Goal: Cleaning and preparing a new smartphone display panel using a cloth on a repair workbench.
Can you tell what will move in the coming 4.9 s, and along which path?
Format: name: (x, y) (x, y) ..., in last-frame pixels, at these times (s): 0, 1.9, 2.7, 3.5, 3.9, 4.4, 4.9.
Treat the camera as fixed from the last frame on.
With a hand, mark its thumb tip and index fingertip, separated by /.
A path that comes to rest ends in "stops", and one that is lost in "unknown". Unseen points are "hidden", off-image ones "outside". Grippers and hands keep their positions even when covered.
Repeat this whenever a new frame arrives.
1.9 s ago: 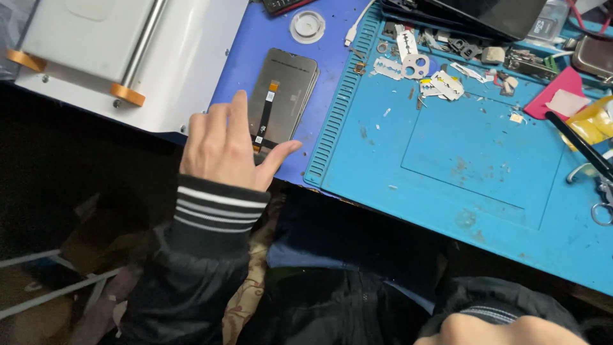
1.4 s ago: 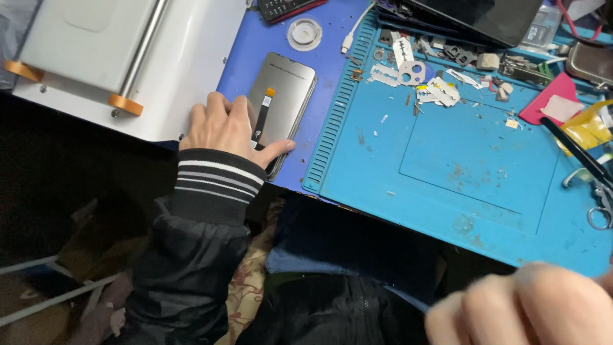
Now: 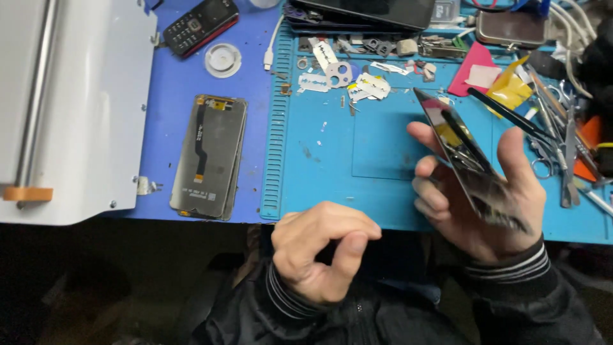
smartphone display panel with QR-labelled flex cable: (469, 161) hidden (409, 182) (428, 177) (421, 179) (413, 182) (413, 182)
left hand: (359, 228)/(372, 236) (359, 203)/(358, 212) (366, 206)/(357, 186) (409, 210)/(385, 125) (407, 210)/(378, 125) (413, 233)/(368, 124) (377, 158)/(379, 149)

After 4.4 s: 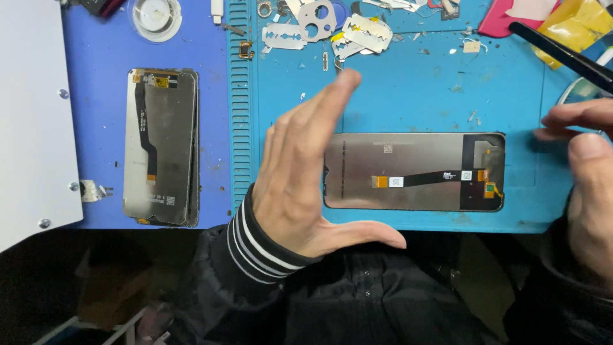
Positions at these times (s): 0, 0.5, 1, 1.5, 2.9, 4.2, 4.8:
left hand: (410, 246)/(341, 98) (357, 150)/(361, 134) (330, 138)/(343, 92) (297, 148)/(276, 104) (372, 177)/(354, 180) (409, 210)/(409, 191) (497, 210)/(497, 180)
right hand: (586, 133)/(564, 106) outside outside (577, 147)/(543, 153) (527, 154)/(524, 142) (520, 147)/(523, 135) outside/(574, 171)

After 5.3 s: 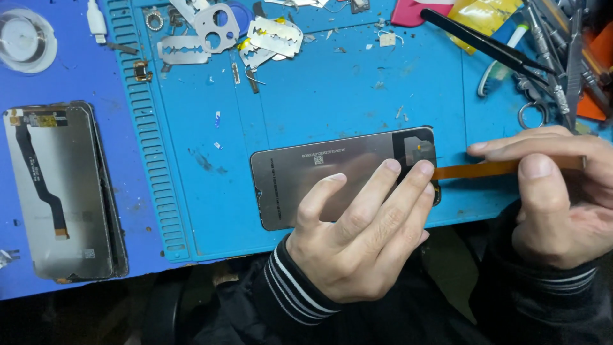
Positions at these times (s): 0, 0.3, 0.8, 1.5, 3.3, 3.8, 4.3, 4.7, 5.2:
smartphone display panel with QR-labelled flex cable: (345, 177) (345, 177) (345, 177) (345, 177) (345, 177) (339, 171) (328, 196) (315, 199) (319, 192)
left hand: (432, 222)/(429, 190) (431, 225)/(423, 194) (429, 219)/(425, 193) (419, 257)/(397, 258) (374, 242)/(370, 279) (371, 244)/(375, 266) (251, 221)/(203, 170) (293, 149)/(235, 46) (324, 158)/(290, 77)
right hand: (530, 147)/(502, 150) (590, 151)/(531, 178) (587, 137)/(540, 179) (572, 143)/(527, 178) unknown

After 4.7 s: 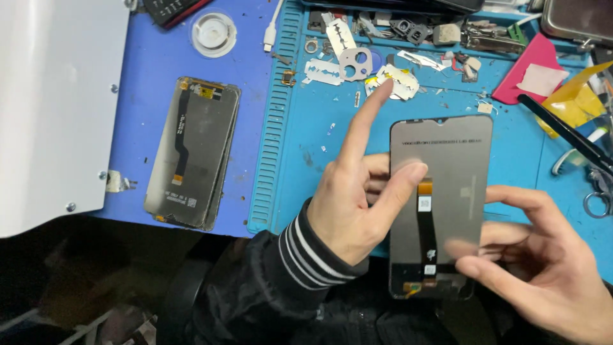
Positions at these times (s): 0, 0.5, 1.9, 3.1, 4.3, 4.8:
left hand: (418, 166)/(385, 81) (426, 182)/(412, 113) (423, 180)/(411, 112) (423, 182)/(412, 113) (420, 182)/(408, 114) (418, 183)/(406, 113)
right hand: (465, 265)/(477, 195) (460, 233)/(474, 152) (458, 234)/(474, 152) stops

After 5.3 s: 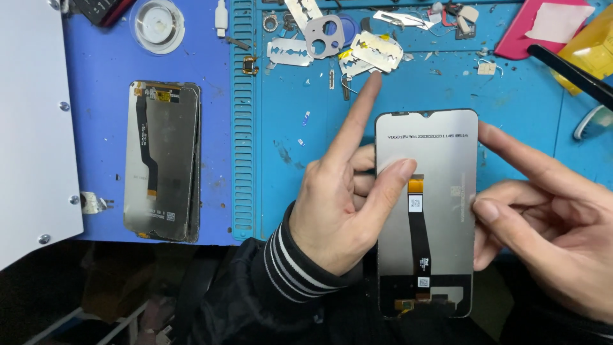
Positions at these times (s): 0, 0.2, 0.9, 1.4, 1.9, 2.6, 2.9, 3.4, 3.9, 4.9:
smartphone display panel with QR-labelled flex cable: (425, 214) (425, 213) (425, 213) (446, 169) (455, 198) (450, 204) (449, 205) stops
left hand: (406, 166)/(370, 77) (404, 165)/(371, 75) (404, 164)/(367, 73) (386, 163)/(293, 78) (482, 266)/(461, 153) (473, 253)/(440, 152) (470, 256)/(441, 153) (471, 257)/(439, 157) (475, 259)/(439, 156) (472, 262)/(438, 147)
right hand: (483, 208)/(482, 125) (481, 210)/(477, 128) (483, 211)/(481, 129) (530, 172)/(532, 138) (537, 155)/(522, 142) (522, 162)/(508, 152) (520, 164)/(509, 154) (522, 164)/(511, 156) (524, 165)/(503, 158) (523, 162)/(504, 154)

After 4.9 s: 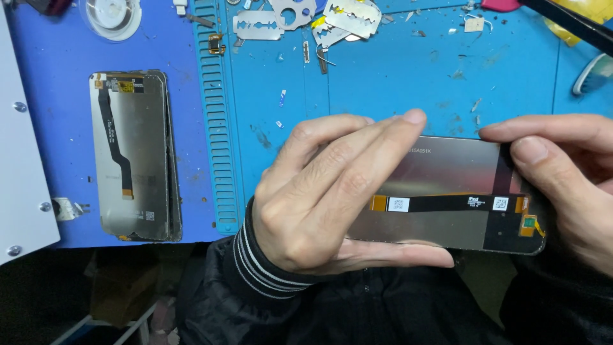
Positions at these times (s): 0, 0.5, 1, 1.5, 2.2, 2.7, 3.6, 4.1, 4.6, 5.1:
left hand: (459, 256)/(411, 124) (466, 255)/(408, 126) (464, 252)/(420, 135) (464, 253)/(421, 136) (465, 258)/(419, 140) (463, 255)/(418, 140) (458, 255)/(419, 142) (457, 253)/(417, 142) stops
right hand: (519, 136)/(498, 129) (545, 123)/(514, 115) (560, 125)/(524, 117) (566, 129)/(524, 123) (559, 127)/(523, 122) (556, 128)/(521, 123) stops

